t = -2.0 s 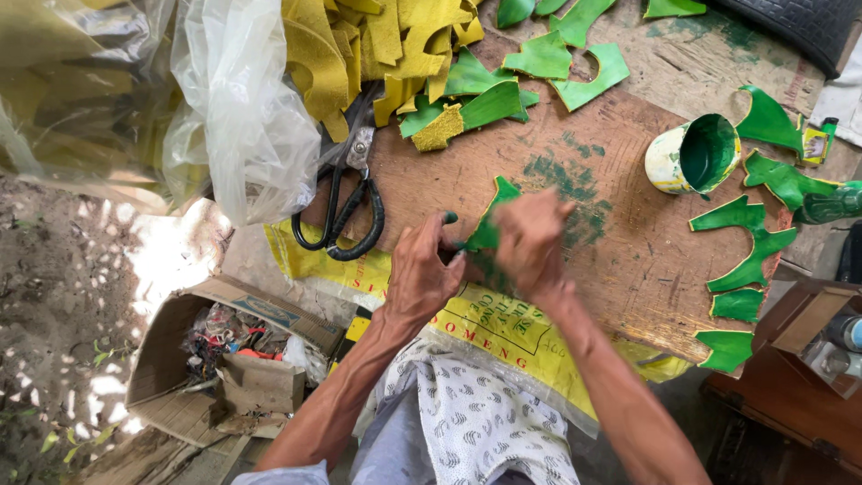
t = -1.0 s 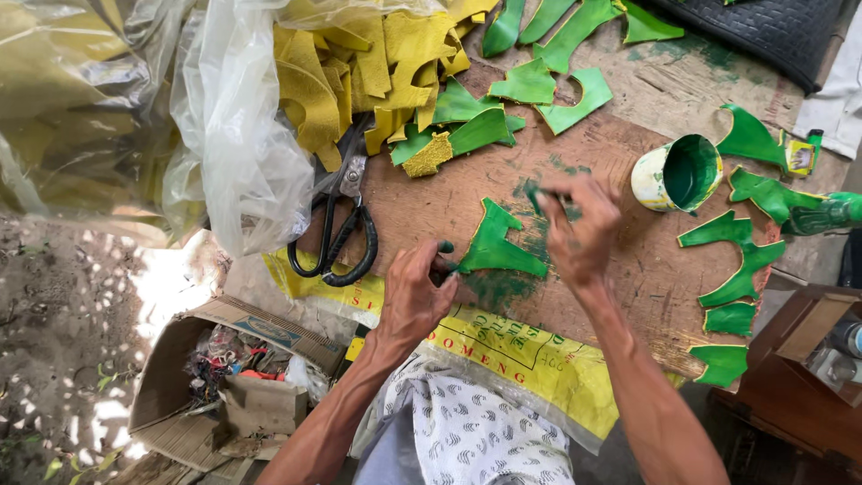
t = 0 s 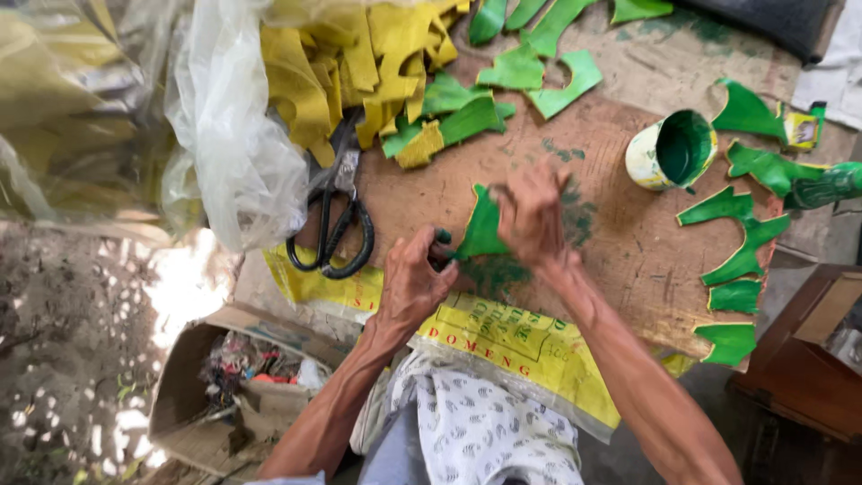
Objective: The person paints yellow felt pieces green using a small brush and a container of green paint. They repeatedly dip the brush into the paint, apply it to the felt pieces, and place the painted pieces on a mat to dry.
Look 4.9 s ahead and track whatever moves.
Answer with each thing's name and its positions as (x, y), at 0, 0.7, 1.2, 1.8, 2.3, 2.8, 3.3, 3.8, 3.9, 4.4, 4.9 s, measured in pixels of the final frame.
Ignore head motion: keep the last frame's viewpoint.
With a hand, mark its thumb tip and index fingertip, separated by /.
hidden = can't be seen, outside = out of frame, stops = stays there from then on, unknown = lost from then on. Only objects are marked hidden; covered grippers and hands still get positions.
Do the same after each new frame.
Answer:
small green paint dauber: (496, 195) (515, 212) (531, 224) (547, 212) (592, 212) (609, 255) (600, 254) (590, 264) (585, 264) (591, 266) (584, 287)
wide three-pointed green felt piece: (483, 229) (482, 216) (497, 230) (497, 240) (501, 241) (507, 247) (784, 19) (796, 100) (788, 104) (792, 82) (792, 82)
left hand: (451, 267)/(442, 244) (455, 262)/(446, 243) (466, 259)/(497, 181) (481, 285)/(467, 204) (481, 290)/(467, 210) (469, 248)/(523, 219) outside (790, 92)/(822, 102) (784, 96)/(816, 106) outside outside
right hand: (492, 198)/(491, 211) (478, 196)/(479, 201) (532, 227)/(537, 225) (552, 209)/(552, 217) (598, 211)/(596, 219) (611, 256)/(620, 253) (605, 257)/(610, 256) (589, 268)/(601, 264) (584, 269)/(596, 265) (588, 268)/(604, 262) (584, 290)/(597, 285)

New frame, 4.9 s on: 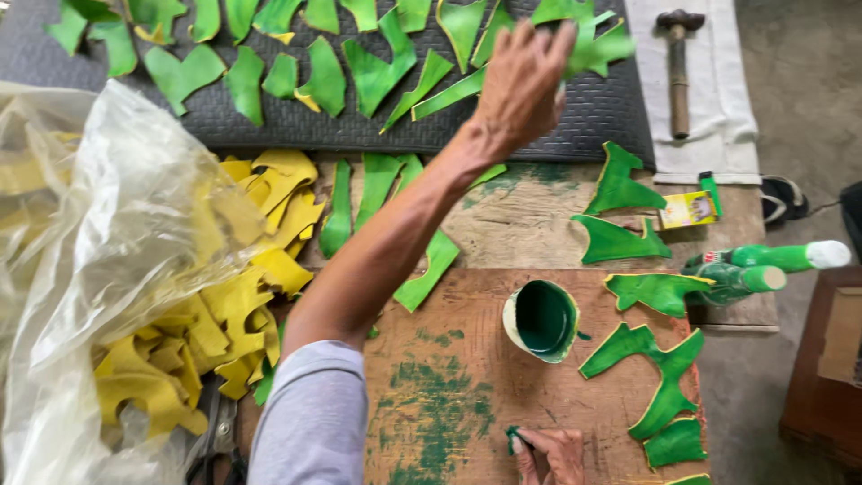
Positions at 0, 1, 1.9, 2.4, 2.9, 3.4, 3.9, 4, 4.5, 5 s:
small green paint dauber: (513, 435) (526, 425) (407, 445) (418, 444) outside outside outside outside outside outside
long curved green felt piece with yellow back: (318, 340) (318, 340) (406, 473) (403, 469) (397, 460) (394, 473) (398, 473) (393, 472) outside outside
left hand: (551, 78)/(562, 30) (313, 408)/(290, 379) outside outside/(362, 484) (358, 462)/(362, 430) outside/(371, 427) outside/(384, 451) outside/(376, 449) outside/(364, 480) (378, 480)/(375, 470)
right hand: (515, 436)/(523, 430) (528, 423)/(536, 417) (410, 445)/(411, 433) (424, 445)/(424, 432) outside outside outside/(464, 475) outside/(466, 479) outside outside

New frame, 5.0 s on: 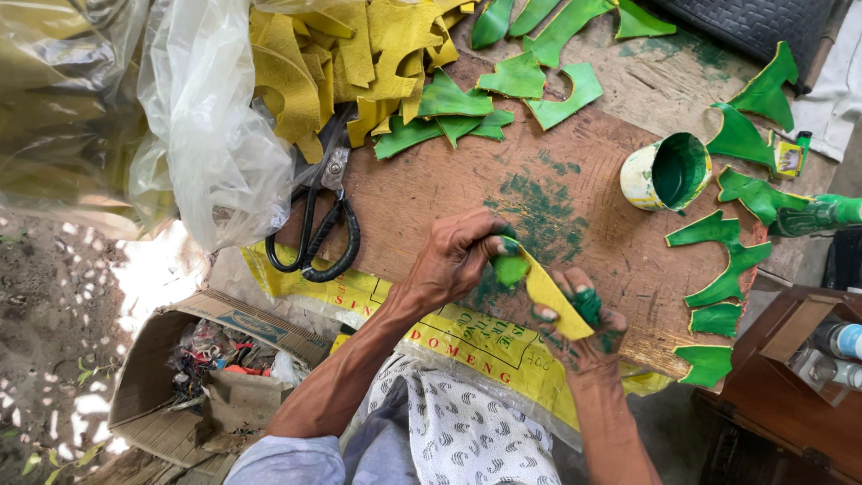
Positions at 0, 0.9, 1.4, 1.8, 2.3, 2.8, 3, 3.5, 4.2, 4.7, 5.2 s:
small green paint dauber: (586, 306) (551, 219) (553, 221) (560, 223) (648, 240) (567, 245) (532, 208) (686, 180) (666, 179) (686, 172) (689, 172)
long curved green felt piece with yellow back: (539, 280) (511, 236) (522, 225) (514, 225) (498, 215) (517, 216) stops
left hand: (502, 242)/(505, 231) (490, 250)/(510, 217) (504, 222)/(523, 212) (487, 222)/(502, 191) (466, 262)/(450, 226) (475, 265)/(483, 228) (477, 266)/(482, 228) stops
right hand: (609, 319)/(584, 295) (558, 216)/(561, 209) (559, 218)/(558, 213) (567, 220)/(568, 213) (656, 237)/(660, 230) (572, 249)/(572, 240) (535, 207)/(535, 196) (681, 184)/(684, 181) (662, 184)/(671, 169) (681, 175)/(691, 163) (695, 178)/(692, 165)

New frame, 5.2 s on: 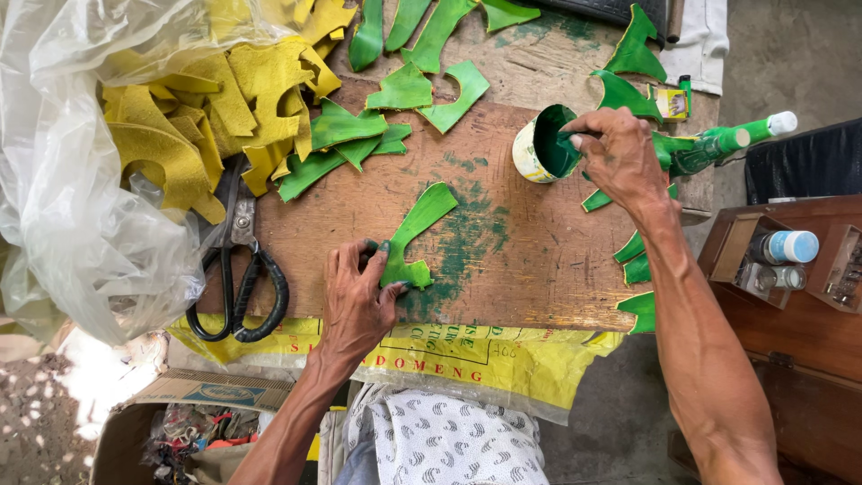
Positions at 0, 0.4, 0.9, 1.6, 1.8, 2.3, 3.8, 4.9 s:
small green paint dauber: (566, 139) (563, 150) (565, 142) (460, 200) (383, 249) hidden (417, 169) (501, 285)
long curved green felt piece with yellow back: (412, 228) (412, 228) (408, 232) (390, 232) (386, 228) (387, 218) (384, 224) (422, 236)
left hand: (394, 287)/(385, 246) (396, 288)/(386, 248) (395, 293)/(383, 254) (390, 300)/(379, 278) (387, 299)/(376, 277) (389, 298)/(379, 276) (392, 301)/(377, 282) (412, 201)/(427, 191)
right hand: (572, 144)/(566, 132) (564, 155)/(559, 140) (568, 146)/(566, 145) (464, 198)/(461, 194) (389, 252)/(386, 240) (393, 243)/(390, 239) (407, 182)/(414, 197) (503, 285)/(508, 281)

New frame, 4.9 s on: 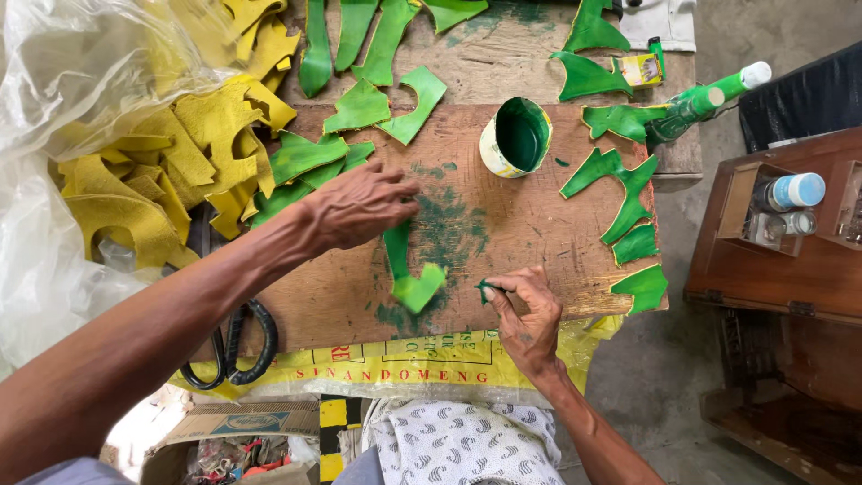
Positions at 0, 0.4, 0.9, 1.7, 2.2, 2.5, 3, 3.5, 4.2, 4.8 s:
small green paint dauber: (485, 290) (466, 287) (388, 294) (388, 269) (388, 254) (406, 207) (394, 275) (401, 254) (398, 253) hidden
long curved green felt piece with yellow back: (399, 253) (367, 246) (353, 287) (349, 283) (361, 254) (362, 259) (379, 274) stops
left hand: (383, 219)/(396, 206) (349, 294)/(323, 274) (353, 345)/(319, 318) (349, 337)/(310, 303) (369, 295)/(341, 251) (367, 298)/(342, 258) (352, 285)/(360, 240) (389, 289)/(356, 249) (376, 289)/(357, 255) (376, 292)/(358, 259)
right hand: (486, 289)/(490, 284) (471, 284)/(474, 279) (387, 292)/(387, 287) (378, 230)/(381, 235) (388, 253)/(387, 248) (386, 215)/(397, 216) (394, 268)/(393, 262) (405, 260)/(399, 249) (396, 245)/(401, 248) (388, 256)/(389, 260)

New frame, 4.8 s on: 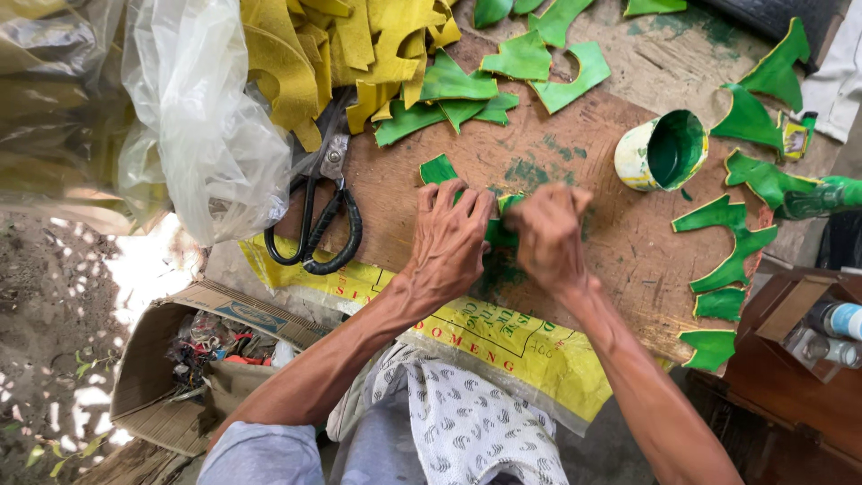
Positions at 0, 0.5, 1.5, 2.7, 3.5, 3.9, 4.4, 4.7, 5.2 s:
small green paint dauber: hidden hidden (519, 216) (505, 193) (576, 237) (587, 244) (578, 246) (569, 227) (569, 231)
long curved green felt piece with yellow back: (497, 229) (494, 224) (502, 224) (501, 222) (482, 217) (512, 237) (494, 240) (502, 241) (504, 245)
left hand: (484, 244)/(490, 205) (482, 244)/(486, 196) (483, 241)/(498, 203) (482, 245)/(494, 194) (423, 198)/(466, 163) (485, 267)/(508, 212) (499, 200)/(535, 195) (497, 220)/(531, 195) (480, 222)/(550, 188)
right hand: (512, 217)/(511, 220) (538, 185)/(541, 189) (520, 216)/(523, 212) (514, 190)/(511, 188) (578, 235)/(584, 231) (588, 244)/(596, 239) (577, 247)/(578, 241) (563, 235)/(575, 216) (563, 234)/(573, 220)

